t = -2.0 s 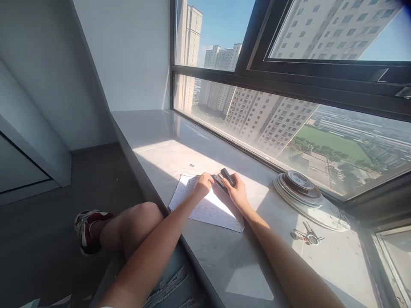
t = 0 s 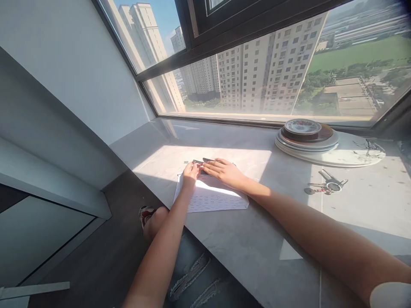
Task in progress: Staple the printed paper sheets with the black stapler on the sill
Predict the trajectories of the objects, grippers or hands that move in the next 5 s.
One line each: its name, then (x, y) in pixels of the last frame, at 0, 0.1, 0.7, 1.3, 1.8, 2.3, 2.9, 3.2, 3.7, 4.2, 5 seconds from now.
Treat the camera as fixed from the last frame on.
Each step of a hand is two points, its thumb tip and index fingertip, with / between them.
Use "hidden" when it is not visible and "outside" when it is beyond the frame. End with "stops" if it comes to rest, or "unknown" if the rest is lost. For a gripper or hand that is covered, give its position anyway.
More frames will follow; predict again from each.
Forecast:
black stapler: (209, 163) (208, 164) (215, 161) (208, 167) (211, 169) (219, 171) (211, 170) stops
left hand: (197, 162)/(199, 164) (198, 163)/(199, 164) (192, 162)/(193, 159) (205, 167)/(203, 166) (209, 170)/(207, 167) (183, 162)/(187, 161) (184, 164)/(188, 163) (189, 164)/(193, 161) (199, 172)/(202, 172) (199, 172)/(201, 172) (194, 173)/(194, 168)
right hand: (212, 173)/(199, 170) (211, 174)/(199, 173) (219, 167)/(210, 157) (210, 174)/(205, 172) (208, 174)/(207, 175) (241, 155)/(240, 157) (207, 170)/(209, 166) (212, 175)/(208, 168) stops

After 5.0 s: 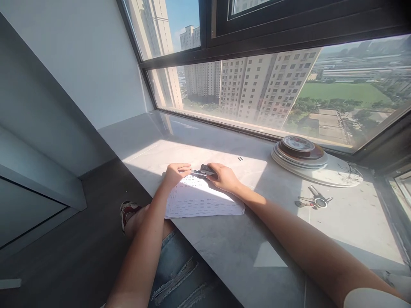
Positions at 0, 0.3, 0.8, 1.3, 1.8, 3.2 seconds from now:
black stapler: (207, 171) (207, 171) (212, 172) (257, 173) (259, 176) (205, 171)
printed white paper sheets: (204, 196) (204, 196) (204, 196) (247, 192) (248, 192) (195, 187)
left hand: (192, 172)/(192, 167) (199, 184)/(201, 164) (180, 161)/(180, 161) (179, 166)/(181, 165) (182, 168)/(183, 167) (157, 165)/(158, 164)
right hand: (208, 177)/(206, 170) (207, 176)/(206, 172) (211, 177)/(211, 174) (251, 176)/(256, 168) (245, 173)/(238, 164) (193, 173)/(187, 166)

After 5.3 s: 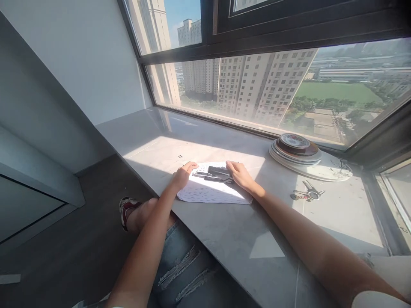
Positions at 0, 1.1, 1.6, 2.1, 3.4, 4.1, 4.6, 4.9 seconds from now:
black stapler: (218, 175) (210, 174) (216, 172) (212, 172) stops
right hand: (226, 162)/(231, 173) (217, 176)/(209, 176) (215, 175)/(219, 176) (208, 185)/(203, 183) (212, 180)/(210, 169) (214, 177)/(211, 169) stops

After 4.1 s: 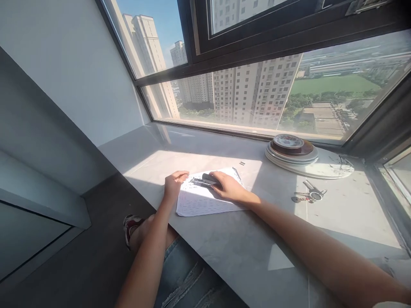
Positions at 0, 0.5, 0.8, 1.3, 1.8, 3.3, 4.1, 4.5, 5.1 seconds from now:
black stapler: (209, 181) (209, 180) (208, 179) (209, 180) (209, 179) (244, 183) (244, 183) (244, 183) (212, 181)
printed white paper sheets: (211, 192) (211, 192) (211, 192) (211, 192) (211, 192) (237, 194) (189, 204) (209, 198) (199, 202)
left hand: (187, 175)/(189, 172) (192, 178)/(192, 173) (194, 178)/(198, 177) (196, 178)/(199, 178) (195, 180)/(197, 177) (173, 176)/(175, 177) (164, 178)/(164, 179) (186, 183)/(190, 182) (195, 189)/(200, 183)

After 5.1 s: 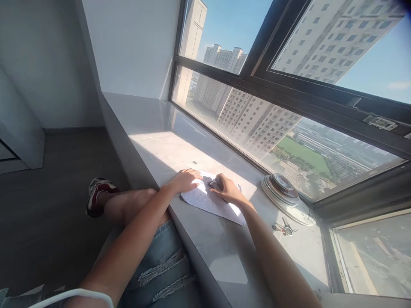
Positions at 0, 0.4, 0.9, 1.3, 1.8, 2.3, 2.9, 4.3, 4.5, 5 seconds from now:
black stapler: (216, 184) (255, 194) (252, 202) (249, 199) (247, 196) (237, 191) (238, 191) (214, 186) stops
left hand: (198, 184)/(203, 181) (198, 185)/(204, 182) (198, 185)/(204, 182) (199, 187)/(204, 185) (200, 189)/(204, 185) (200, 188)/(204, 185) (200, 187)/(204, 184) (200, 186)/(203, 178) (202, 185)/(203, 178) (195, 166)/(199, 164)
right hand: (213, 186)/(216, 182) (249, 191)/(254, 191) (247, 184)/(249, 199) (245, 184)/(242, 192) (243, 174)/(239, 183) (231, 176)/(231, 186) (234, 174)/(233, 182) (214, 186)/(213, 184) (219, 185)/(213, 184) (218, 184)/(211, 182)

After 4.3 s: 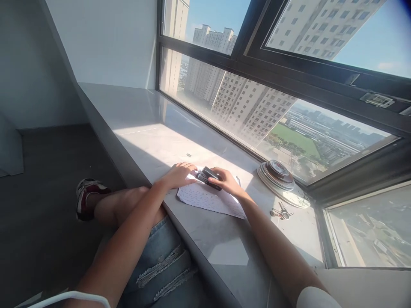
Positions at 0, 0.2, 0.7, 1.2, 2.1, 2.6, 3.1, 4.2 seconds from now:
black stapler: (210, 178) (211, 178) (209, 176) (202, 175) (202, 175) (199, 175) stops
left hand: (196, 179)/(198, 171) (197, 178)/(198, 170) (189, 158)/(193, 156) (175, 155)/(178, 152) (185, 163)/(189, 164) (186, 159)/(188, 163) (186, 160)/(188, 163) (184, 156)/(186, 159)
right hand: (209, 178)/(209, 175) (215, 177)/(209, 175) (214, 175)/(206, 174) (204, 176)/(197, 169) (213, 168)/(204, 171) (212, 172)/(210, 170) (210, 175)/(208, 173) (203, 182)/(199, 177)

